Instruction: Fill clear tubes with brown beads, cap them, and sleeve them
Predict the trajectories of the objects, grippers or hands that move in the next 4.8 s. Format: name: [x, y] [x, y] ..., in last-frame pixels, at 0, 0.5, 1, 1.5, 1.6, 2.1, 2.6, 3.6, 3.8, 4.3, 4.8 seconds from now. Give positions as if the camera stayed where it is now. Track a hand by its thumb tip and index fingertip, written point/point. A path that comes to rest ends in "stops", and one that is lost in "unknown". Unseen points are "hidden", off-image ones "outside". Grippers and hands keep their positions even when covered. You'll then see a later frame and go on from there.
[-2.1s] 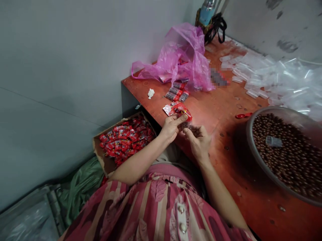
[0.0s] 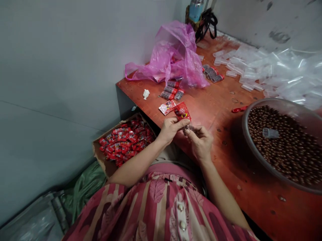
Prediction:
red printed sleeve: [182, 112] [180, 112] [184, 115] [179, 116] [176, 117] [174, 119] hidden hidden hidden hidden hidden
red-capped tube of beads: [186, 125] [183, 124] [185, 123] [181, 126] [179, 125] [176, 124] hidden hidden hidden hidden hidden
red printed sleeve: hidden hidden hidden hidden hidden hidden hidden [172, 114] [170, 121] [159, 111] [166, 112]
red-capped tube of beads: [179, 95] [179, 95] [179, 95] [179, 95] [179, 95] [179, 95] [179, 95] [179, 95] [179, 95] [181, 97] [181, 121]
left hand: [189, 120]/[188, 124] [188, 120]/[188, 121] [187, 123]/[190, 125] [183, 122]/[182, 127] [180, 122]/[180, 127] [178, 126]/[178, 128] [143, 126]/[153, 126] [172, 115]/[172, 111] [172, 120]/[169, 127] [160, 109]/[158, 112] [166, 107]/[167, 108]
right hand: [185, 131]/[188, 129] [184, 132]/[187, 131] [186, 130]/[188, 129] [185, 131]/[188, 130] [183, 130]/[186, 129] [179, 131]/[184, 129] [170, 126]/[173, 125] [174, 113]/[177, 108] [173, 106]/[176, 109] [182, 101]/[184, 101] [179, 127]/[184, 122]

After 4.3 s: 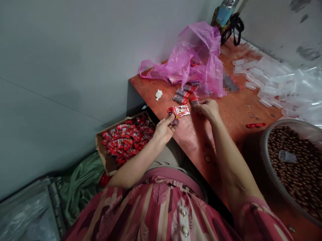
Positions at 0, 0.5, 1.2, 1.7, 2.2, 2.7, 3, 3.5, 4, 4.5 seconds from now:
red printed sleeve: [173, 116] [181, 117] [191, 118] [198, 117] [200, 122] [198, 124] [191, 128] hidden hidden hidden
red-capped tube of beads: [194, 102] [194, 130] [197, 132] [199, 131] [200, 134] [200, 134] [193, 134] hidden hidden hidden
red printed sleeve: hidden hidden hidden hidden hidden hidden hidden [184, 111] [185, 110] [179, 128]
left hand: [175, 114]/[172, 117] [181, 112]/[182, 114] [196, 116]/[196, 121] [202, 124]/[200, 126] [206, 129]/[205, 132] [204, 132]/[201, 135] [199, 137]/[197, 137] [182, 119]/[182, 112] [183, 113]/[185, 112] [183, 127]/[177, 134]
right hand: [196, 107]/[198, 107] [195, 137]/[199, 131] [197, 138]/[201, 134] [201, 135]/[202, 133] [202, 138]/[203, 136] [201, 139]/[202, 136] [196, 139]/[198, 137] [198, 133]/[196, 133] [192, 120]/[194, 116] [181, 119]/[179, 115]

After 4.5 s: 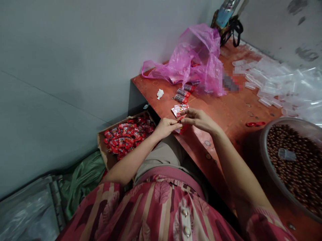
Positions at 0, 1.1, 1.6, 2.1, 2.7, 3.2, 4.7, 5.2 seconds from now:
red printed sleeve: [180, 125] [177, 113] [188, 117] [195, 114] [193, 119] hidden hidden hidden
red-capped tube of beads: [182, 96] [186, 127] [194, 128] [196, 129] [195, 126] hidden hidden hidden
red printed sleeve: hidden hidden hidden hidden hidden [184, 109] [178, 116] [170, 110]
red-capped tube of beads: [189, 88] [189, 88] [189, 88] [189, 88] [189, 88] [189, 88] [198, 87] [198, 100]
left hand: [184, 125]/[178, 132] [177, 110]/[179, 114] [191, 113]/[191, 118] [200, 121]/[197, 123] [200, 126]/[197, 129] [178, 120]/[178, 115] [180, 114]/[177, 120] [169, 108]/[169, 109]
right hand: [182, 116]/[180, 113] [186, 134]/[186, 131] [194, 135]/[193, 132] [195, 133]/[194, 133] [197, 132]/[201, 130] [195, 126]/[195, 127] [190, 89]/[192, 90] [198, 102]/[202, 101]

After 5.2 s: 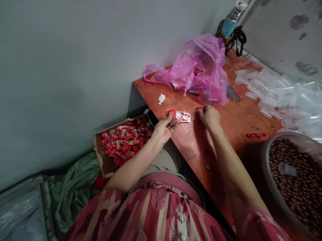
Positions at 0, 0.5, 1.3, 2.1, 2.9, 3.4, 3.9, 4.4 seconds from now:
red printed sleeve: [172, 117] [180, 120] [194, 123] [193, 123] [198, 137] [191, 121] [193, 124] [194, 128]
red-capped tube of beads: [201, 109] [194, 134] [200, 139] [200, 138] [197, 140] [194, 137] [198, 139] [197, 139]
left hand: [171, 115]/[171, 116] [180, 115]/[180, 118] [201, 129]/[198, 130] [201, 130]/[197, 130] [198, 147]/[188, 150] [196, 129]/[194, 131] [201, 132]/[197, 132] [202, 137]/[201, 140]
right hand: [200, 109]/[204, 109] [194, 134]/[197, 123] [198, 137]/[206, 129] [199, 139]/[201, 138] [209, 128]/[208, 127] [200, 139]/[202, 134] [197, 143]/[199, 141] [198, 143]/[201, 142]

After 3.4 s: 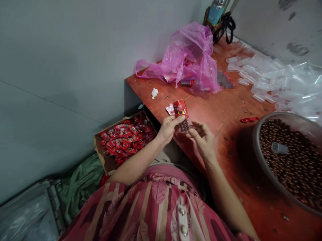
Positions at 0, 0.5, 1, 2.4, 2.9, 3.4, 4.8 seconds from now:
red printed sleeve: [181, 110] [183, 112] [184, 116] hidden hidden hidden hidden
red printed sleeve: hidden hidden hidden [183, 111] [171, 114] [161, 109] [181, 116]
red-capped tube of beads: [188, 82] [188, 82] [188, 82] [188, 82] [188, 82] [187, 83] [200, 130]
left hand: [186, 117]/[185, 119] [190, 119]/[188, 120] [191, 124]/[193, 127] [179, 111]/[181, 106] [170, 111]/[168, 117] [161, 106]/[160, 111] [182, 113]/[181, 116]
right hand: [191, 126]/[193, 122] [189, 131]/[191, 129] [190, 130]/[193, 130] [185, 108]/[190, 104] [175, 109]/[179, 106] [181, 85]/[183, 84] [195, 134]/[194, 130]

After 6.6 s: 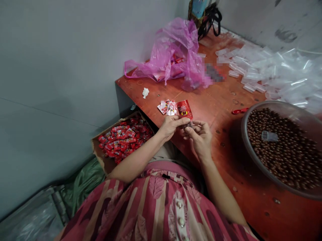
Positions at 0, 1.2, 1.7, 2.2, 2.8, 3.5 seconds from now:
pink plastic bag: [174, 55] [174, 55] [174, 55] [174, 55] [170, 54] [166, 60]
red printed sleeve: hidden [172, 107] [172, 107] [181, 112] [172, 112] [168, 111]
left hand: [190, 119]/[189, 122] [139, 125]/[153, 126] [173, 111]/[175, 106] [180, 115]/[180, 106] [175, 110]/[172, 117] [170, 109]/[168, 113]
right hand: [187, 128]/[193, 124] [172, 125]/[175, 126] [180, 121]/[181, 124] [185, 107]/[189, 103] [193, 71]/[203, 66] [187, 66]/[187, 66]

